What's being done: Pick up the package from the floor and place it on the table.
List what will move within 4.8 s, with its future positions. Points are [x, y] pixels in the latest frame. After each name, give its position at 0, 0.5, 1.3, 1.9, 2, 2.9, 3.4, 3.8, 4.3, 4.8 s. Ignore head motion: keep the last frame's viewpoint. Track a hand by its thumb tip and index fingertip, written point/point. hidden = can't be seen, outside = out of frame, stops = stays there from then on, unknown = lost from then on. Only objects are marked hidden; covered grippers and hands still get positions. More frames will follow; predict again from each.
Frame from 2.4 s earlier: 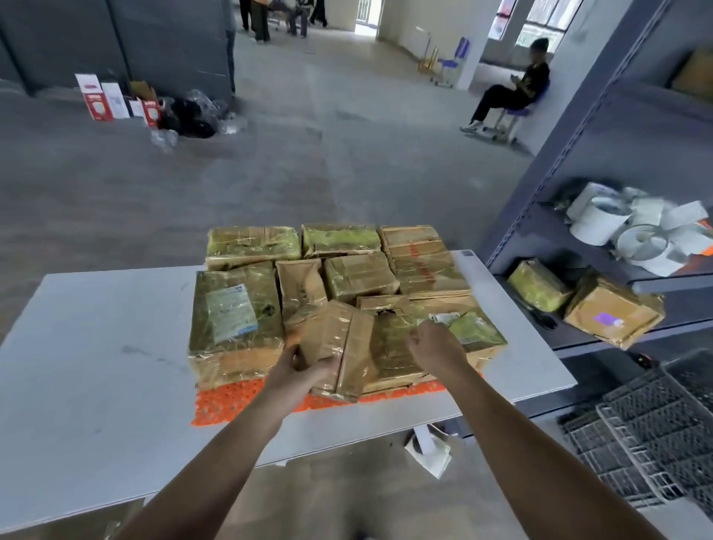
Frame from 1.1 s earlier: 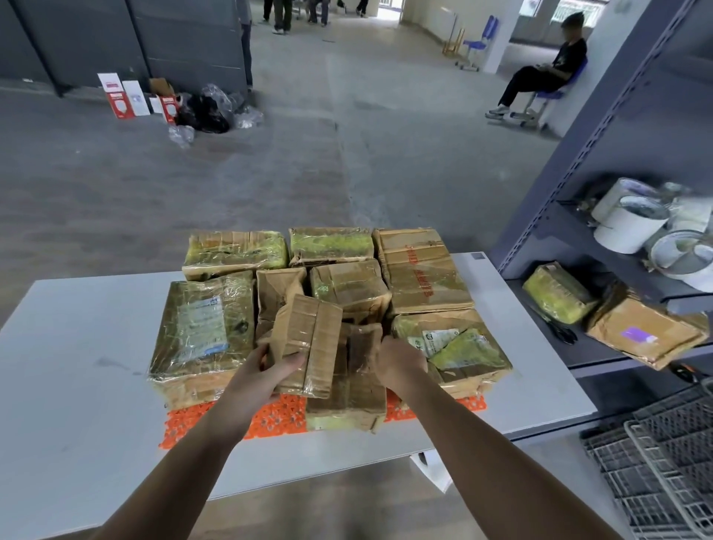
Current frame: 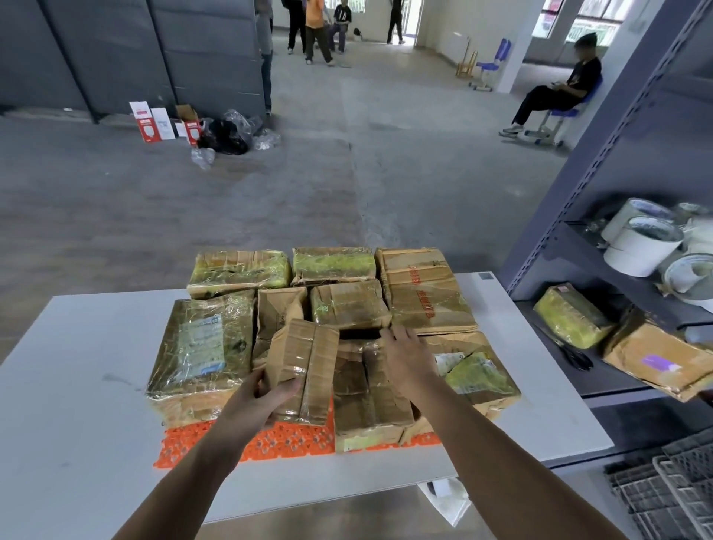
small brown box with white label: [302, 372] [306, 367] [330, 396] [303, 415] [295, 421] [282, 409] [276, 409] [278, 404] [290, 405] [302, 402]
dented brown taped box: [371, 395] [369, 394] [361, 385] stops
left hand: [303, 382]/[286, 368] [316, 381]/[297, 367] [321, 407]/[317, 397] [293, 419]/[296, 418] [284, 421]/[286, 417] [258, 432]/[268, 408] [247, 446]/[265, 429] [257, 440]/[248, 424] [275, 433]/[282, 421] [282, 431]/[284, 389]
right hand: [390, 357]/[383, 326] [362, 348]/[357, 313] [353, 334]/[347, 355] [311, 406]/[317, 367] [314, 412]/[316, 367] [297, 425]/[304, 374] [294, 419]/[272, 366] [283, 423]/[272, 356] [299, 417]/[283, 375] [308, 428]/[308, 360]

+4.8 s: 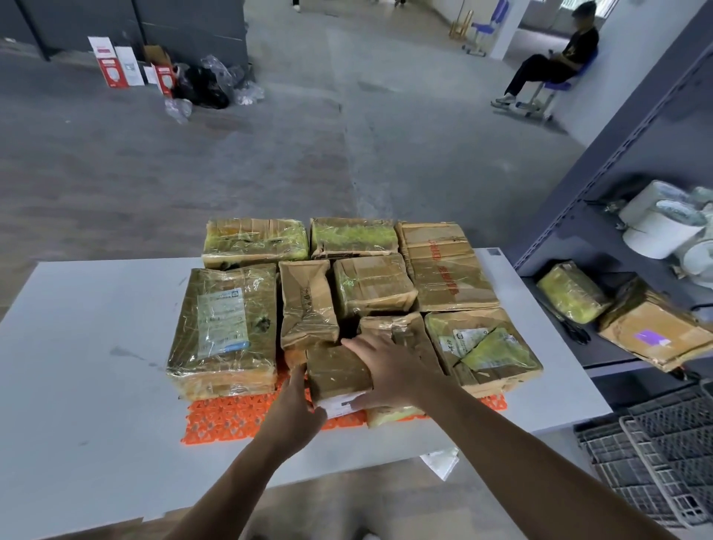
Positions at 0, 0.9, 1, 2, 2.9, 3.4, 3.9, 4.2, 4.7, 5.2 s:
small brown box with white label: [339, 379] [345, 381] [346, 379] [353, 380] [351, 347] [352, 347] [354, 347] [349, 349] [350, 385] [343, 383]
left hand: [320, 408]/[318, 365] [319, 341]/[337, 319] [323, 345]/[336, 311] [334, 389]/[332, 316] [325, 343]/[325, 312] [283, 350]/[250, 305] [281, 383]/[254, 305] [287, 373]/[264, 306] [301, 342]/[294, 301] [310, 345]/[302, 319]
right hand: [349, 404]/[342, 337] [375, 356]/[320, 348] [379, 350]/[321, 343] [365, 406]/[339, 333] [360, 363]/[344, 305] [364, 367]/[361, 304] [364, 377]/[366, 305] [353, 371]/[348, 299] [361, 408]/[345, 332] [334, 400]/[351, 327]

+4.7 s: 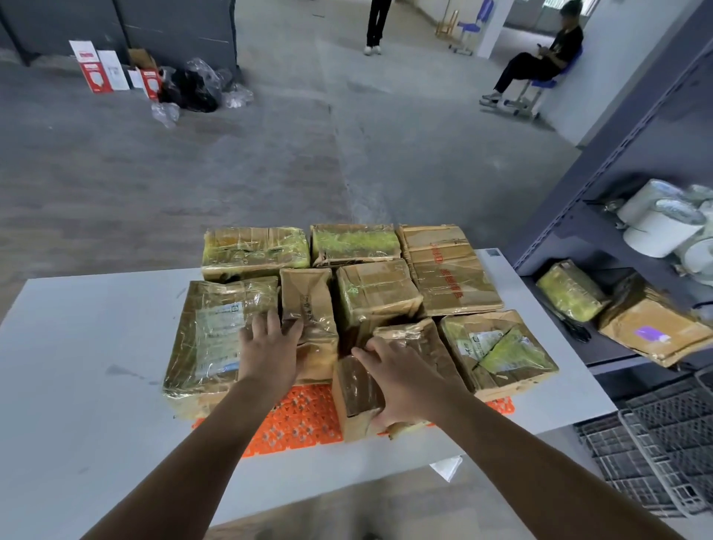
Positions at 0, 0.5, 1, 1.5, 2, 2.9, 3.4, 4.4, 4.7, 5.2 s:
small brown box with white label: [359, 396] [352, 394] [336, 405] [335, 399] [337, 395] [338, 394] [327, 392] stops
dented brown taped box: [419, 367] [419, 367] [419, 367] [419, 367] [422, 379] [409, 373] [417, 373] [403, 362] [404, 364] [405, 369]
box with green tape patch and torn label: [497, 353] [497, 353] [497, 353] [497, 353] [497, 353] [512, 355] [486, 358] [474, 356] [473, 358] [483, 354]
left hand: [308, 355]/[299, 313] [316, 357]/[307, 331] [309, 360]/[304, 344] [332, 409]/[312, 373] [325, 426]/[313, 365] [328, 446]/[315, 369] [429, 405]/[405, 362] [466, 398]/[453, 351] [465, 413]/[451, 348] [425, 412]/[424, 354]
right hand: [372, 421]/[353, 343] [345, 414]/[358, 337] [324, 390]/[359, 350] [321, 369]/[356, 352] [439, 358]/[446, 356] [460, 333]/[459, 344] [509, 345]/[520, 333] [509, 336]/[505, 332] [502, 336]/[506, 312] [443, 354]/[430, 326]

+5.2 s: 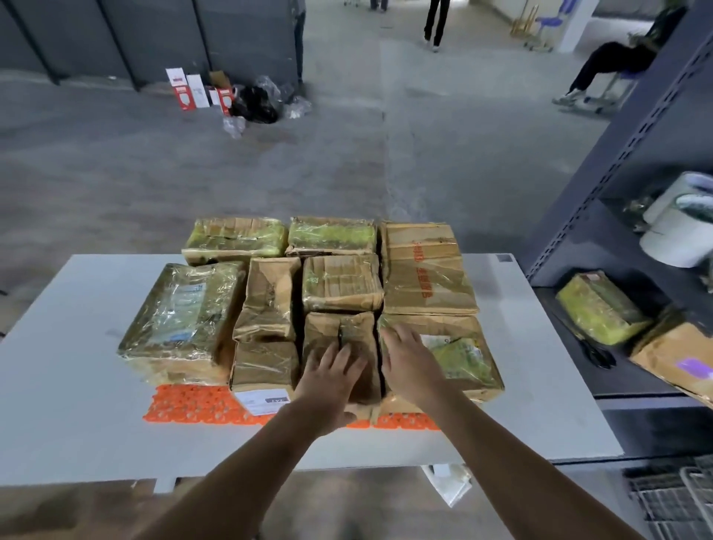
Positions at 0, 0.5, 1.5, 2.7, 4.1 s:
small brown box with white label: [264, 376] [270, 376] [266, 360] stops
left hand: [357, 409]/[366, 349] [272, 380]/[268, 347] [192, 411]/[197, 367] unknown
right hand: [385, 352]/[379, 322] [304, 339]/[303, 338] [236, 369]/[242, 357] outside outside

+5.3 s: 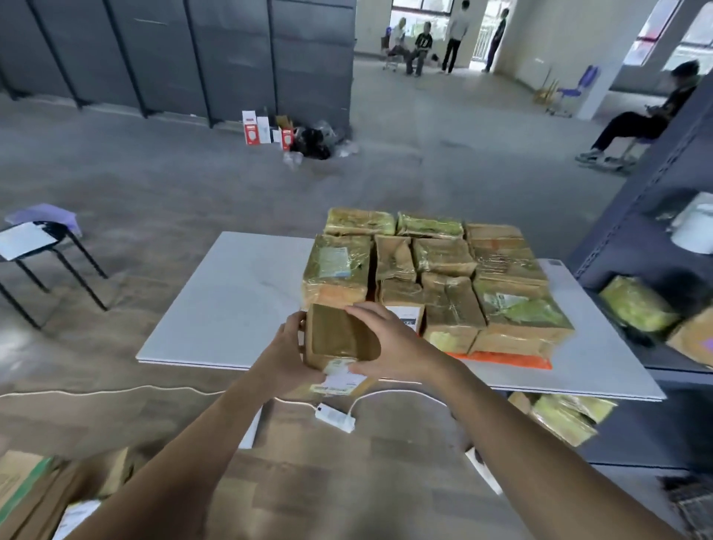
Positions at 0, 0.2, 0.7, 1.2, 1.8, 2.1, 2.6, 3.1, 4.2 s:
oblong brown box with shipping label: [341, 347] [356, 327] [338, 298] [348, 302] stops
left hand: [325, 382]/[312, 317] [344, 359]/[332, 303] [338, 331]/[335, 290] [332, 285]/[319, 270] [321, 272]/[322, 274] [318, 275]/[327, 275] [330, 267]/[327, 260] [330, 253]/[323, 239] [453, 330]/[467, 291]
right hand: [348, 365]/[345, 306] [364, 344]/[364, 286] [352, 312]/[352, 276] [369, 316]/[366, 286] [370, 318]/[369, 289] [370, 317]/[369, 287] [393, 277]/[399, 264] [399, 272]/[403, 263] [466, 264]/[454, 253]

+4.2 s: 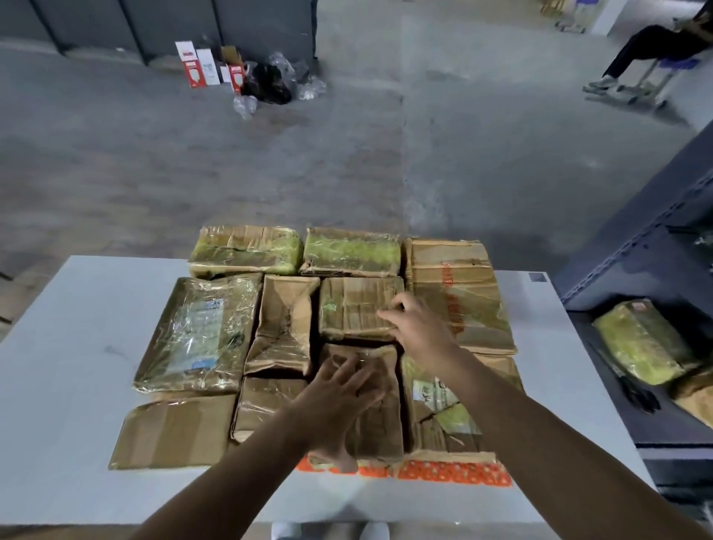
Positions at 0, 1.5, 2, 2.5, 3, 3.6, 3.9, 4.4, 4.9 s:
small brown box with white label: [269, 409] [269, 409] [269, 409] [269, 409] [269, 409] [269, 409] [269, 409] [267, 421] [241, 428]
dented brown taped box: [362, 404] [364, 406] [364, 406] [371, 412] [371, 417] [343, 415] stops
left hand: [354, 464]/[387, 383] [444, 368]/[431, 323] [431, 357]/[420, 327] [381, 402]/[360, 391] [367, 398]/[356, 390] [268, 460]/[271, 383] [260, 440]/[264, 382] [220, 464]/[223, 398] [208, 430]/[213, 398]
right hand: [394, 327]/[378, 307] [499, 329]/[507, 314] [497, 340]/[511, 316] [399, 347]/[392, 320] [381, 365]/[375, 327] [278, 370]/[284, 342] [274, 377]/[289, 357] [291, 386]/[291, 364] [254, 401]/[267, 383]

